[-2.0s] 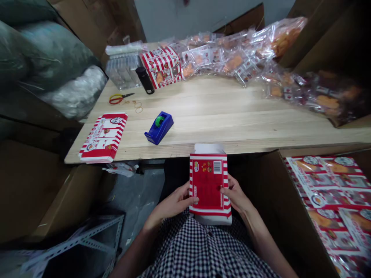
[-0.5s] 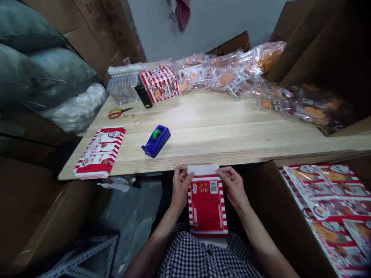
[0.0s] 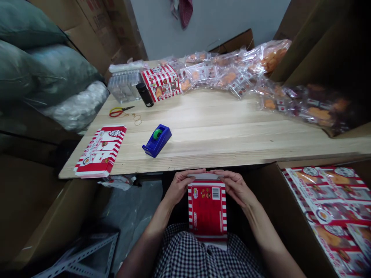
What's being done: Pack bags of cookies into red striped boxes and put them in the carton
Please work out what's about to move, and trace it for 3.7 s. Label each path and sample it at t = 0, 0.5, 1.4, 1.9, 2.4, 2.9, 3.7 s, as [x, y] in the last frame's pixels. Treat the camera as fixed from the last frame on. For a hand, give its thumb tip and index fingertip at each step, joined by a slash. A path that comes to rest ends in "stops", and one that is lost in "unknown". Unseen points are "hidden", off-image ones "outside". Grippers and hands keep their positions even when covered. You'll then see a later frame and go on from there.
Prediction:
red striped box: [207, 208] [209, 214] [209, 210] [210, 215] [218, 209] [217, 209] [201, 180]
left hand: [196, 179]/[202, 172] [199, 185]/[204, 185] [202, 179]/[207, 178] [199, 198]/[209, 183] [152, 150]/[148, 142] [146, 145]/[147, 148] [190, 181]/[188, 167]
right hand: [222, 178]/[217, 173] [224, 186]/[222, 187] [218, 177]/[211, 174] [224, 194]/[215, 184] [228, 185]/[222, 179] [231, 190]/[225, 182] [214, 186]/[205, 182]

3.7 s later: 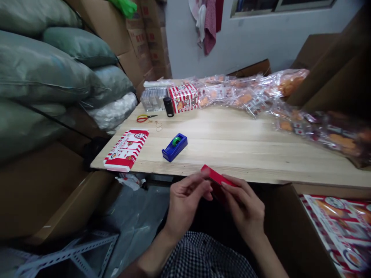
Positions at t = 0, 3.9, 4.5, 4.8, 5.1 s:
red striped box: [217, 182] hidden [206, 146] [208, 149] [210, 157]
clear bag of cookies: hidden [218, 98] [199, 172] [161, 166] [165, 166]
right hand: [227, 191]/[220, 185] [232, 89]/[231, 91] [224, 155]/[224, 155] [211, 164]/[209, 139] [207, 174]/[201, 144]

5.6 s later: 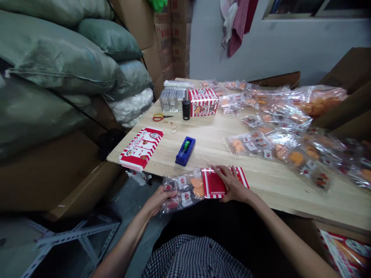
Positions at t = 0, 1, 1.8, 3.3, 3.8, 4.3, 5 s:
red striped box: [224, 182] [225, 181] [213, 195] [237, 214] [227, 231] [225, 227] [231, 229]
clear bag of cookies: [183, 192] [186, 182] [188, 188] [238, 190] [228, 205] [226, 202] hidden
left hand: [179, 193]/[179, 190] [185, 185]/[185, 180] [192, 188]/[195, 191] [227, 185]/[229, 186] [213, 195]/[221, 204] [216, 197]/[216, 201] [220, 207]/[226, 204]
right hand: [221, 198]/[213, 166] [221, 199]/[213, 168] [207, 210]/[212, 177] [257, 192]/[247, 188] [240, 207]/[236, 201] [247, 202]/[235, 200] [251, 216]/[242, 212]

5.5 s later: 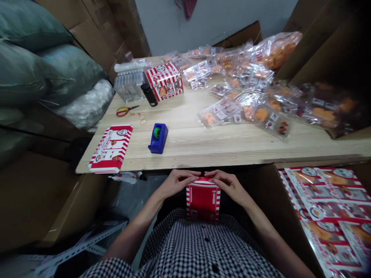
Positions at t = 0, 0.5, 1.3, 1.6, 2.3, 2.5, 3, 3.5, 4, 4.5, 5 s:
left hand: [195, 180]/[200, 179] [200, 174]/[204, 172] [194, 190]/[202, 179] [197, 188]/[202, 180] [196, 180]/[200, 175] [198, 181]/[203, 176] [211, 181]/[210, 182] [208, 180]/[207, 184] [211, 180]/[208, 181] [211, 179]/[208, 184] [196, 183]/[202, 175]
right hand: [214, 182]/[213, 187] [208, 174]/[204, 171] [213, 184]/[205, 178] [210, 182]/[204, 179] [212, 177]/[206, 174] [216, 186]/[211, 174] [215, 188]/[209, 176] [214, 187]/[209, 174] [215, 187]/[210, 173] [216, 185]/[212, 166] [214, 186]/[208, 176]

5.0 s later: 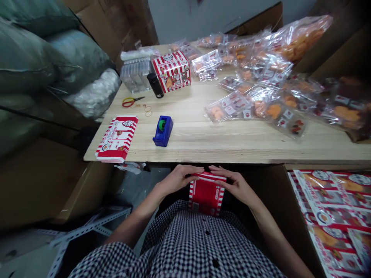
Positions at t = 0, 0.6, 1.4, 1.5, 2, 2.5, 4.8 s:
red striped box: [207, 194] [207, 195] [221, 172] [220, 170] [214, 176] [212, 141] hidden
left hand: [200, 179]/[206, 171] [199, 176]/[205, 172] [156, 134]/[155, 137] [153, 133]/[154, 136] [153, 145]/[152, 149] [216, 147]/[208, 130] unknown
right hand: [217, 183]/[212, 172] [213, 176]/[207, 172] [235, 171]/[235, 161] [235, 169]/[234, 159] [232, 176]/[231, 166] [224, 151]/[217, 143] unknown

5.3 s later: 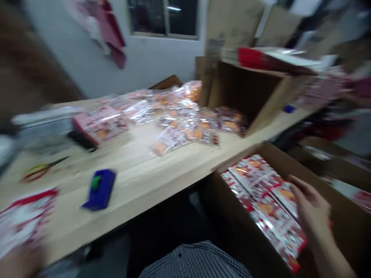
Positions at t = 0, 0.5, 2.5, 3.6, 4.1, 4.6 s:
red striped box: hidden outside [179, 202] [178, 184] [178, 190] [180, 208]

